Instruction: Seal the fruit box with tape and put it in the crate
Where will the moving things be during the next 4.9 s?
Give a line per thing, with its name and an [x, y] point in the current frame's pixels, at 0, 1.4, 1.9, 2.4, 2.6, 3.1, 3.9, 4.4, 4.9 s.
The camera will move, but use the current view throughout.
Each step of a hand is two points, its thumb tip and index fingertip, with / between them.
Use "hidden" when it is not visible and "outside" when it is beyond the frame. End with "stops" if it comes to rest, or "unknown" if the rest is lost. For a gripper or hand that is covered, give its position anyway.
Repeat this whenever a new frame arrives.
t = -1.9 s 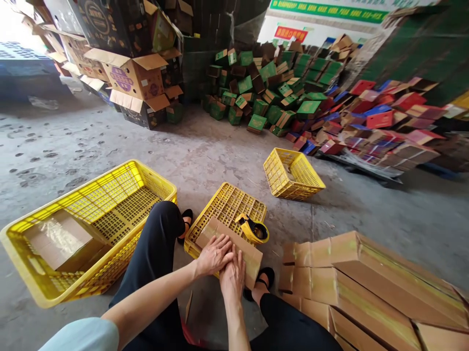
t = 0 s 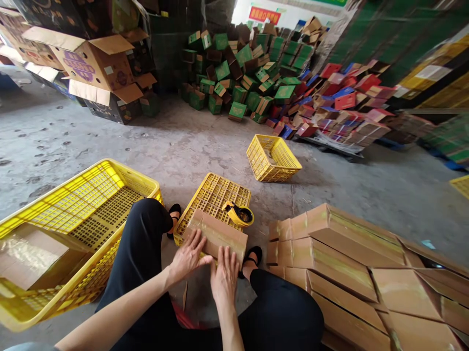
left hand: [211, 258]/[206, 238] [220, 275]/[219, 247] [210, 246]/[206, 226] [206, 257]/[204, 232] [207, 247]/[206, 227] [212, 246]/[211, 227] [209, 255]/[216, 243] [206, 242]/[208, 229] [213, 245]/[221, 233]
right hand: [216, 262]/[221, 247] [203, 235]/[201, 226] [214, 221]/[210, 223] [196, 224]/[197, 214] [203, 229]/[202, 219] [221, 251]/[222, 238] [229, 268]/[223, 253] [225, 253]/[232, 241] [219, 247]/[227, 234]

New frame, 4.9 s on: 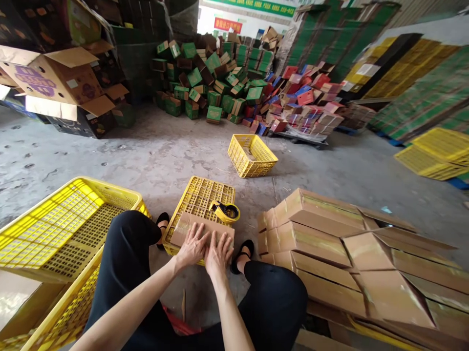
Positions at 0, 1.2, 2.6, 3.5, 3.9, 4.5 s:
left hand: [202, 244]/[209, 231] [193, 253]/[203, 247] [202, 235]/[201, 219] [204, 233]/[205, 220] [188, 226]/[185, 211] [199, 249]/[195, 225]
right hand: [208, 245]/[215, 232] [208, 255]/[203, 244] [204, 230]/[210, 219] [203, 232]/[207, 220] [224, 235]/[232, 226] [195, 239]/[193, 225]

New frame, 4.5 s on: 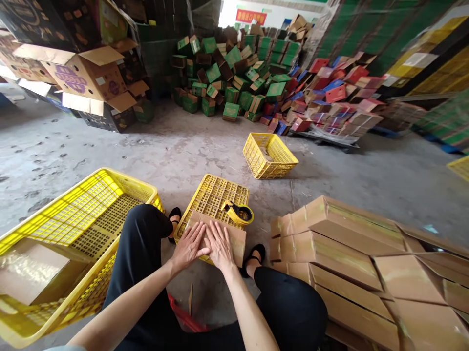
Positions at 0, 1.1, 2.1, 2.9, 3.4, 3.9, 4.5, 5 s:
small brown taped cardboard box: [214, 240] [213, 241] [214, 239] [217, 242] [222, 243] [225, 246] [217, 237] [214, 234]
left hand: [210, 251]/[207, 226] [197, 238]/[188, 219] [219, 273]/[215, 245] [197, 231]/[190, 218] [199, 231]/[196, 220] [200, 230]/[203, 224] [208, 242]/[214, 218] [209, 234]/[215, 212]
right hand: [206, 240]/[205, 226] [236, 237]/[246, 229] [202, 224]/[208, 209] [240, 242]/[251, 235] [243, 244]/[261, 235] [217, 238]/[235, 217] [207, 232]/[217, 212] [207, 244]/[220, 221]

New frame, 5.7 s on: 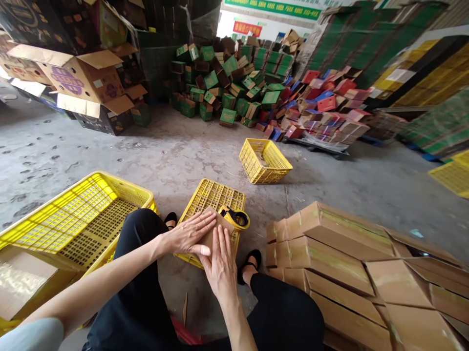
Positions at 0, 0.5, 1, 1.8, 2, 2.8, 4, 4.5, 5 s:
left hand: [209, 255]/[219, 220] [193, 260]/[205, 237] [189, 247]/[199, 236] [192, 250]/[201, 237] [193, 249]/[200, 238] [215, 254]/[219, 235] unknown
right hand: [200, 252]/[218, 228] [201, 251]/[209, 233] [197, 241]/[192, 228] [200, 217]/[206, 199] [200, 233]/[203, 213] [214, 259]/[224, 241] [233, 252]/[241, 246] [226, 256]/[237, 247] [211, 253]/[218, 240]

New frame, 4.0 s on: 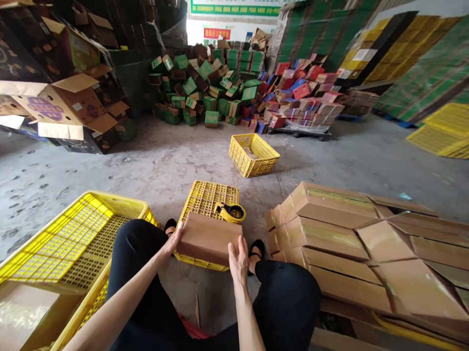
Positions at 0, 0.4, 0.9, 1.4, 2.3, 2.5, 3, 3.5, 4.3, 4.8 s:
small brown taped cardboard box: [210, 240] [210, 238] [210, 239] [210, 237] [211, 238] [212, 237] [211, 239] [211, 240] [209, 240] [221, 243]
right hand: [231, 241]/[240, 235] [225, 246]/[235, 237] [211, 247]/[217, 234] [217, 241]/[226, 231] [212, 238]/[215, 227] [226, 236]/[231, 226] [242, 236]/[239, 229] [236, 256]/[239, 247] [240, 247]/[232, 245] unknown

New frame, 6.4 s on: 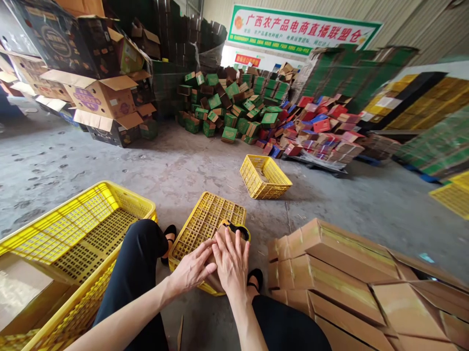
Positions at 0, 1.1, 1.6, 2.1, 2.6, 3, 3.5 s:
left hand: [216, 266]/[221, 246] [240, 275]/[237, 249] [241, 286]/[242, 249] [234, 293]/[243, 260] [239, 296]/[240, 252] stops
right hand: [214, 247]/[216, 232] [239, 261]/[247, 248] [240, 272]/[244, 260] [247, 245]/[246, 238] [244, 262]/[245, 250] [240, 273]/[244, 257] unknown

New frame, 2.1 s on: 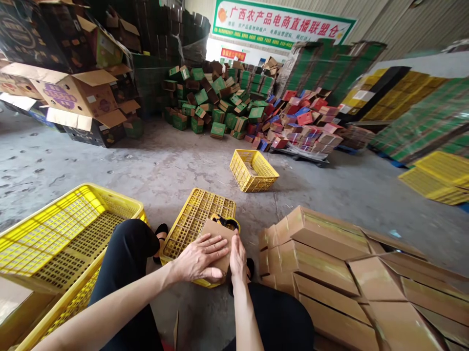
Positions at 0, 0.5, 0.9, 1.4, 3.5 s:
small brown taped cardboard box: [216, 249] [217, 249] [216, 249] [216, 249] [195, 243]
left hand: [222, 280]/[231, 248] [227, 282]/[228, 242] [227, 282]/[229, 240] [228, 284]/[230, 241] [176, 227]/[172, 218]
right hand: [235, 234]/[235, 228] [232, 251]/[234, 239] [228, 261]/[233, 246] unknown

